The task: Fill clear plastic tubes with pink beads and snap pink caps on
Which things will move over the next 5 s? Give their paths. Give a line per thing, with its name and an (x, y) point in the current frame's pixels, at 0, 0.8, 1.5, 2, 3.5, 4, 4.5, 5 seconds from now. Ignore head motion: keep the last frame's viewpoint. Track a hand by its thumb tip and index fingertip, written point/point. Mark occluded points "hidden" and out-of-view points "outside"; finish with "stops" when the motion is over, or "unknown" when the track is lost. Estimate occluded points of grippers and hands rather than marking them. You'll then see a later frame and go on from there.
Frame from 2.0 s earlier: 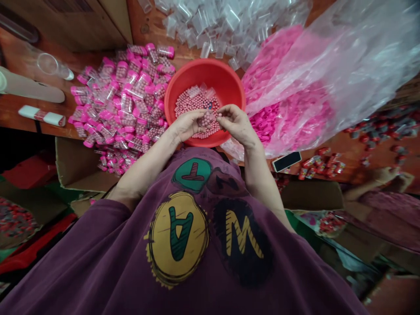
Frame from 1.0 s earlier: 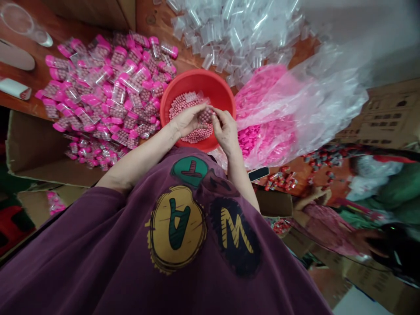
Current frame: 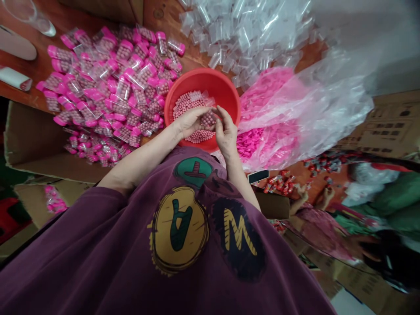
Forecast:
clear plastic tube: (208, 119) (212, 123) (202, 128) (210, 129) (223, 134) (224, 137) (219, 138) (213, 141)
pink cap: hidden hidden hidden hidden (228, 130) (228, 133) (223, 130) (217, 134)
left hand: (211, 107)/(217, 109) (213, 117)/(216, 116) (208, 125)/(207, 123) (221, 124)/(214, 123) (233, 130)/(231, 130) (226, 134)/(226, 133) (228, 133)/(226, 134) (220, 136)/(218, 137)
right hand: (216, 117)/(213, 106) (219, 119)/(220, 110) (238, 148)/(237, 143) (241, 138)/(240, 139) (226, 136)/(225, 124) (223, 136)/(227, 124) (209, 140)/(222, 124) (205, 142)/(214, 129)

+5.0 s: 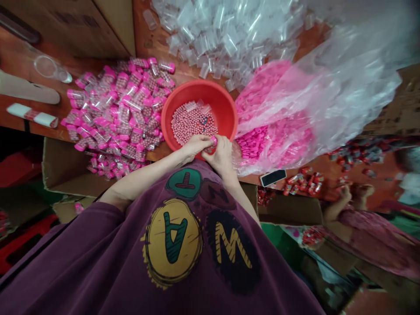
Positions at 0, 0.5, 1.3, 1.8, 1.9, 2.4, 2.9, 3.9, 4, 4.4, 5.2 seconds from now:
clear plastic tube: (211, 147) (177, 114) hidden hidden hidden hidden hidden hidden hidden hidden hidden
pink cap: (214, 140) (182, 109) hidden hidden hidden hidden hidden hidden hidden hidden hidden
clear plastic tube: hidden hidden (205, 110) (209, 117) (209, 117) (197, 119) (188, 124) (172, 136) (170, 138) (172, 135) (197, 139)
left hand: (216, 142)/(214, 144) (186, 109)/(182, 111) (182, 137)/(184, 134) (181, 137)/(181, 138) (181, 137)/(181, 138) (185, 137)/(184, 138) (186, 127)/(187, 117) (175, 138)/(176, 134) (174, 138)/(176, 134) (175, 138)/(176, 130) (196, 140)/(201, 136)
right hand: (203, 149)/(210, 136) (203, 144)/(208, 133) (203, 109)/(208, 108) (206, 126)/(206, 117) (207, 123)/(207, 116) (196, 123)/(192, 122) (189, 129)/(188, 117) (212, 113)/(209, 118) (195, 126)/(193, 129) (184, 139)/(183, 130) (197, 140)/(200, 139)

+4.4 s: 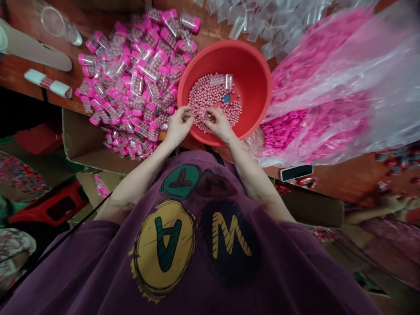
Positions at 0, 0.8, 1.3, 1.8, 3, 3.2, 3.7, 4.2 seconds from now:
clear plastic tube: (190, 115) (218, 121) (214, 123) (218, 125) (244, 110) (245, 111) (240, 112) (240, 113)
left hand: (192, 119)/(194, 110) (218, 122)/(224, 118) (220, 117)/(219, 119) (221, 121)/(220, 122) (255, 107)/(256, 102) (252, 107)/(256, 100) (247, 107)/(252, 100) (245, 109)/(250, 101)
right hand: (202, 121)/(202, 111) (219, 122)/(222, 122) (251, 132)/(246, 128) (276, 122)/(277, 120) (262, 101)/(252, 98) (265, 99)/(253, 98) (260, 96)/(249, 97) (255, 105)/(248, 99)

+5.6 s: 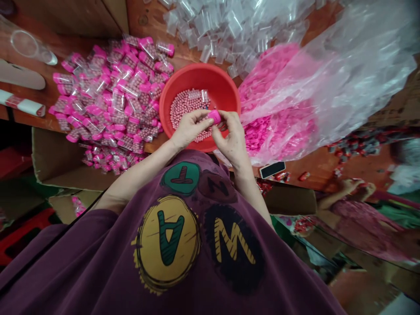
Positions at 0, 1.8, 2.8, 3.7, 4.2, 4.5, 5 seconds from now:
clear plastic tube: (205, 95) (200, 105) (202, 115) (185, 122) (197, 111) (207, 116) (209, 123)
right hand: (209, 125)/(211, 112) (203, 109)/(205, 99) (201, 121)/(198, 120) (184, 123)/(183, 115) (199, 114)/(199, 101) (212, 114)/(206, 107) (216, 125)/(218, 120)

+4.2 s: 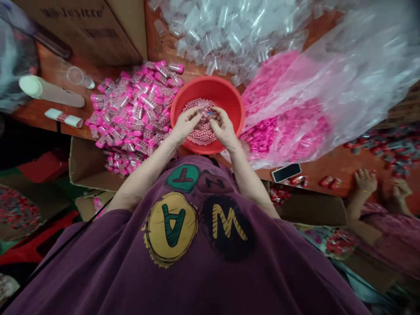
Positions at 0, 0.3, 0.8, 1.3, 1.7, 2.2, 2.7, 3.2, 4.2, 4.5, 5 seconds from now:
clear plastic tube: (204, 116) (212, 118) (214, 124) (211, 130) (205, 129) (189, 124) (205, 129) (197, 125) (202, 133) (202, 128) (213, 123)
left hand: (203, 113)/(204, 108) (212, 116)/(218, 107) (214, 123)/(219, 118) (217, 127)/(215, 122) (210, 126)/(208, 123) (193, 118)/(189, 116) (213, 121)/(209, 126) (204, 117)/(200, 123) (205, 131)/(204, 134) (208, 123)/(207, 129) (216, 122)/(218, 117)
right hand: (206, 118)/(206, 108) (217, 117)/(211, 112) (220, 125)/(223, 122) (232, 135)/(229, 133) (233, 119)/(228, 115) (200, 112)/(198, 106) (251, 125)/(248, 121) (235, 80)/(231, 78) (236, 137)/(239, 136) (237, 143)/(239, 142) (243, 141)/(242, 142)

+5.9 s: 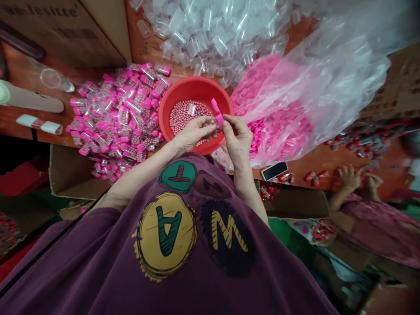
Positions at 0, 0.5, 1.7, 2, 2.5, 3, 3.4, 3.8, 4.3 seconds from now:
clear plastic tube: (214, 127) (213, 128) (212, 131) (212, 133) (217, 135) (214, 139) (211, 137) (196, 136) hidden
pink cap: (219, 115) (216, 116) (217, 122) (219, 123) (219, 125) (217, 130) (214, 128) (196, 127) hidden
left hand: (221, 125)/(219, 122) (219, 124)/(217, 123) (217, 122)/(215, 125) (219, 123)/(217, 129) (225, 125)/(223, 131) (219, 130)/(217, 137) (213, 126)/(213, 134) (197, 124)/(198, 127) unknown
right hand: (224, 122)/(219, 118) (221, 123)/(215, 120) (204, 140)/(217, 114) (203, 140)/(217, 116) (205, 139)/(215, 119) (206, 139)/(212, 127) (201, 140)/(211, 122) (190, 144)/(194, 124) (190, 114)/(194, 104)

